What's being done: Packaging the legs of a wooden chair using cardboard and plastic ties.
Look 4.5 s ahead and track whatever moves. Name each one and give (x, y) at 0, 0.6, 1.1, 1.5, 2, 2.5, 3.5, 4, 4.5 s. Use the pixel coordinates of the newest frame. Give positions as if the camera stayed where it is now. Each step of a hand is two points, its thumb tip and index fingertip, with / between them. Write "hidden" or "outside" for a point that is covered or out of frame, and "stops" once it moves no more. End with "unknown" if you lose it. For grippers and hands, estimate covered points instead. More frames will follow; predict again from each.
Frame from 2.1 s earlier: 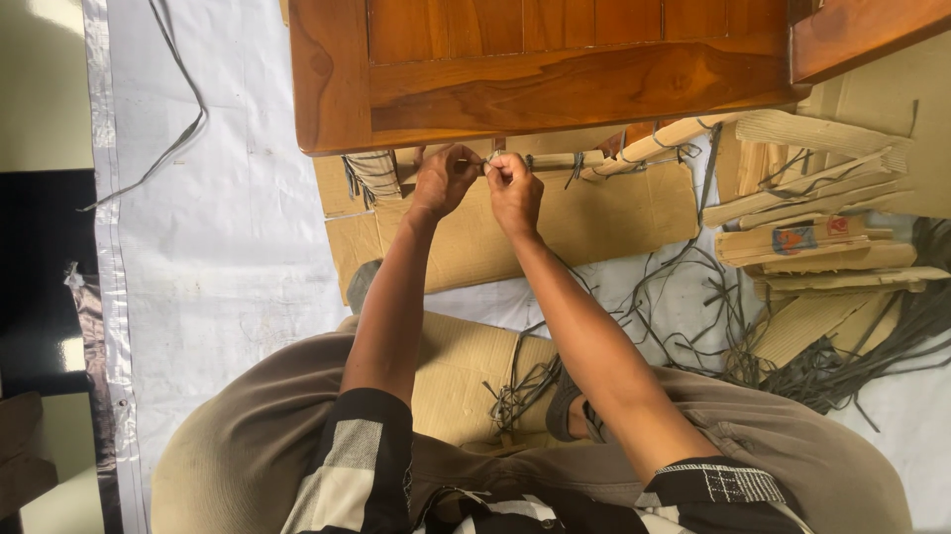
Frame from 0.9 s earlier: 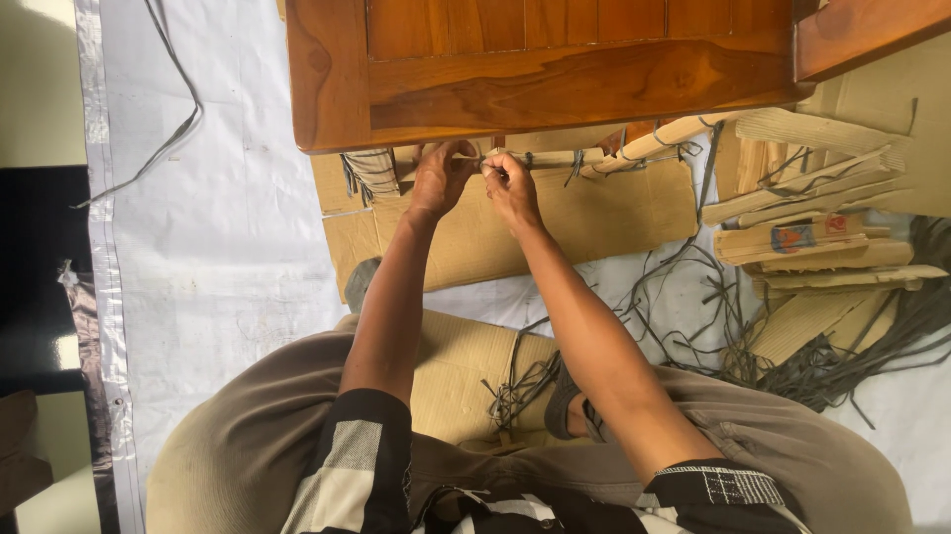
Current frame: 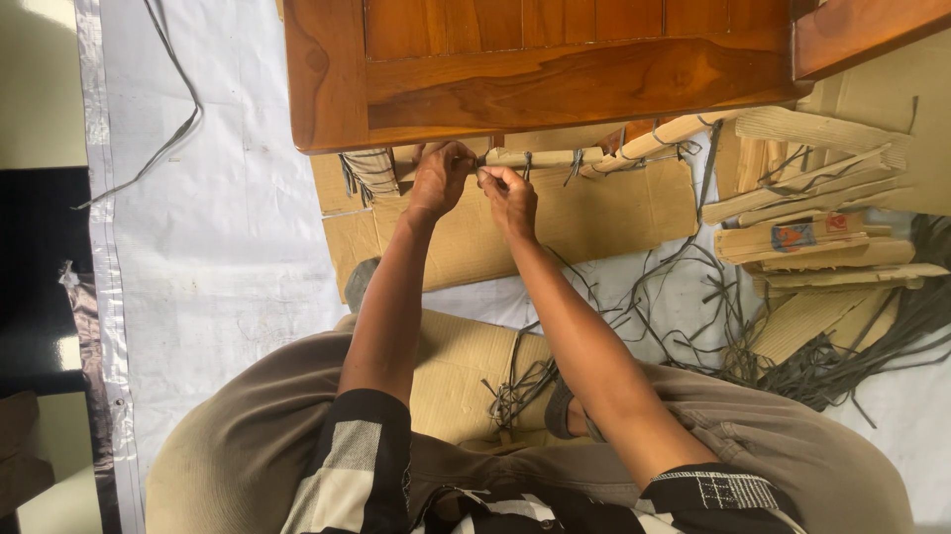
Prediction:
short dark grey plastic tie: (477, 171) (481, 176) (486, 180) (502, 184) stops
dark grey plastic tie strip: (572, 270) (572, 270) (572, 270) (572, 270) (568, 265) (560, 262) (499, 248) (466, 273) (495, 218)
left hand: (472, 163)/(473, 160) (466, 160)/(465, 157) (478, 164)/(467, 160) (488, 180)/(472, 158) (505, 209)/(476, 167) (506, 278)/(507, 270) (425, 198)/(420, 203) (432, 197)/(432, 201) (488, 206)/(484, 205)
right hand: (478, 172)/(479, 168) (487, 197)/(483, 205) (493, 214)/(488, 212) (500, 244)/(497, 241) (550, 270)/(548, 266) (562, 284)/(559, 272) (524, 268)/(522, 270) (517, 244)/(517, 234) (496, 219)/(492, 220)

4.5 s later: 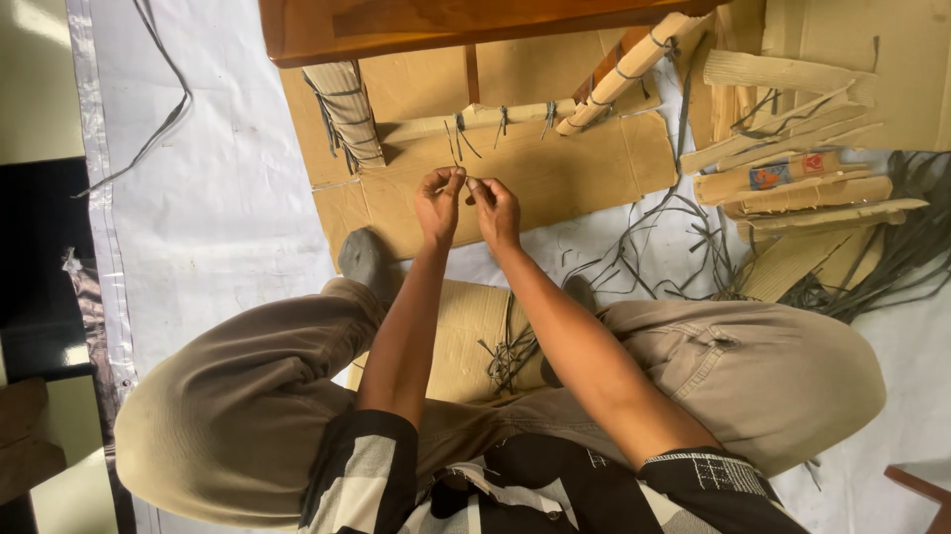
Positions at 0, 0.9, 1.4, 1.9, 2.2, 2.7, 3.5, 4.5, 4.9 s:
dark grey plastic tie strip: (458, 168) (440, 217) (437, 217) (437, 212) (441, 210) (413, 177) (405, 110) (420, 121) (415, 138)
left hand: (462, 169)/(458, 169) (428, 150)/(421, 141) (426, 142)/(425, 145) (443, 145)/(429, 139) (425, 134)/(423, 134) (410, 140)/(410, 138) (417, 136)/(415, 135) (426, 138)/(421, 126) (418, 142)/(420, 138)
right hand: (470, 180)/(468, 183) (435, 157)/(433, 162) (420, 158)/(431, 160) (423, 157)/(424, 152) (425, 160)/(425, 163) (413, 181)/(413, 179) (421, 100)/(414, 106) (421, 148)/(416, 144) (424, 156)/(423, 160)

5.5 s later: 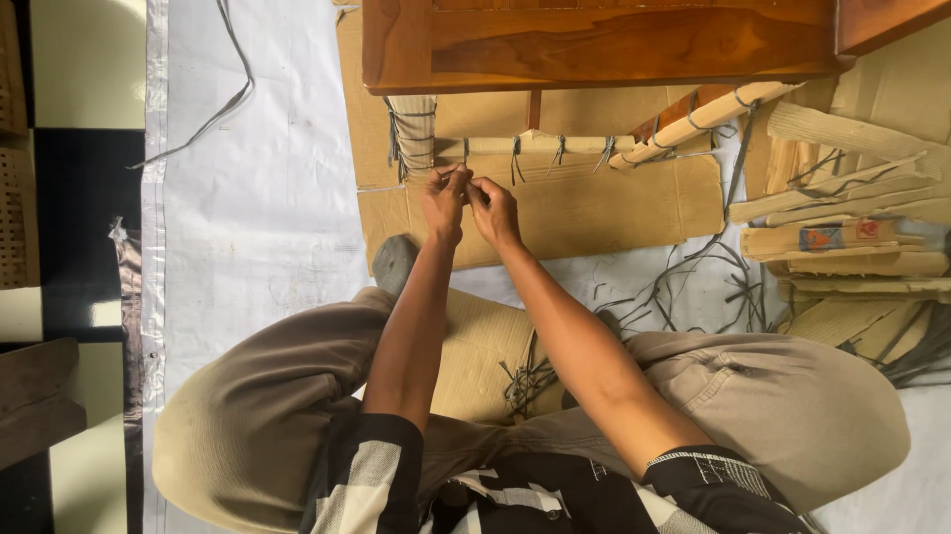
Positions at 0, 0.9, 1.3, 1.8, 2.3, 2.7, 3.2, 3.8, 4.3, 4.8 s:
dark grey plastic tie strip: (465, 160) (461, 156) (469, 148) (471, 142) (475, 140) (465, 141) (466, 149) (461, 163) (460, 177) (463, 152)
left hand: (460, 165)/(458, 165) (452, 178)/(452, 179) (459, 157)/(464, 147) (462, 149)/(471, 138) (458, 149)/(464, 147) (455, 149)/(464, 142) (460, 154)/(460, 145) (451, 148)/(453, 138) (444, 143)/(446, 142) (462, 151)/(463, 141)
right hand: (467, 185)/(462, 189) (464, 157)/(466, 158) (467, 149)/(464, 148) (468, 145)/(468, 146) (468, 146)/(475, 146) (464, 150)/(465, 151) (467, 145)/(464, 150) (462, 163)/(464, 162) (458, 177)/(456, 175) (470, 150)/(470, 146)

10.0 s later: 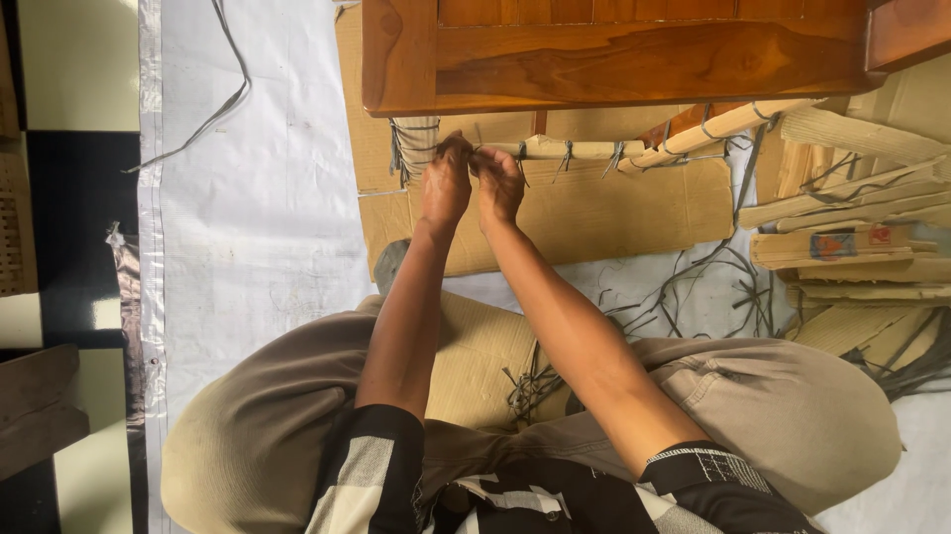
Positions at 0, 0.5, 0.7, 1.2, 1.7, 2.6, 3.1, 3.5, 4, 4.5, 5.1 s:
dark grey plastic tie strip: (475, 148) (470, 152) (471, 153) (468, 152) (475, 149) (468, 165) (467, 168) (466, 168) (466, 171) (465, 153) (457, 154)
left hand: (465, 153)/(471, 151) (467, 153)/(471, 149) (465, 152)/(469, 148) (462, 151)/(463, 143) (466, 154)/(470, 147) (459, 154)/(460, 148) (451, 153)/(457, 150) (457, 147)/(460, 142) (463, 145)/(458, 152) (462, 151)/(459, 140) (471, 249)/(473, 235)
right hand: (471, 152)/(480, 145) (465, 151)/(469, 142) (465, 150)/(467, 142) (468, 158)/(465, 152) (467, 161)/(468, 152) (465, 172)/(469, 167) (469, 187)/(471, 184) (470, 191)/(471, 190) (470, 192)/(472, 197) (472, 211)/(478, 216) (512, 251)/(513, 251)

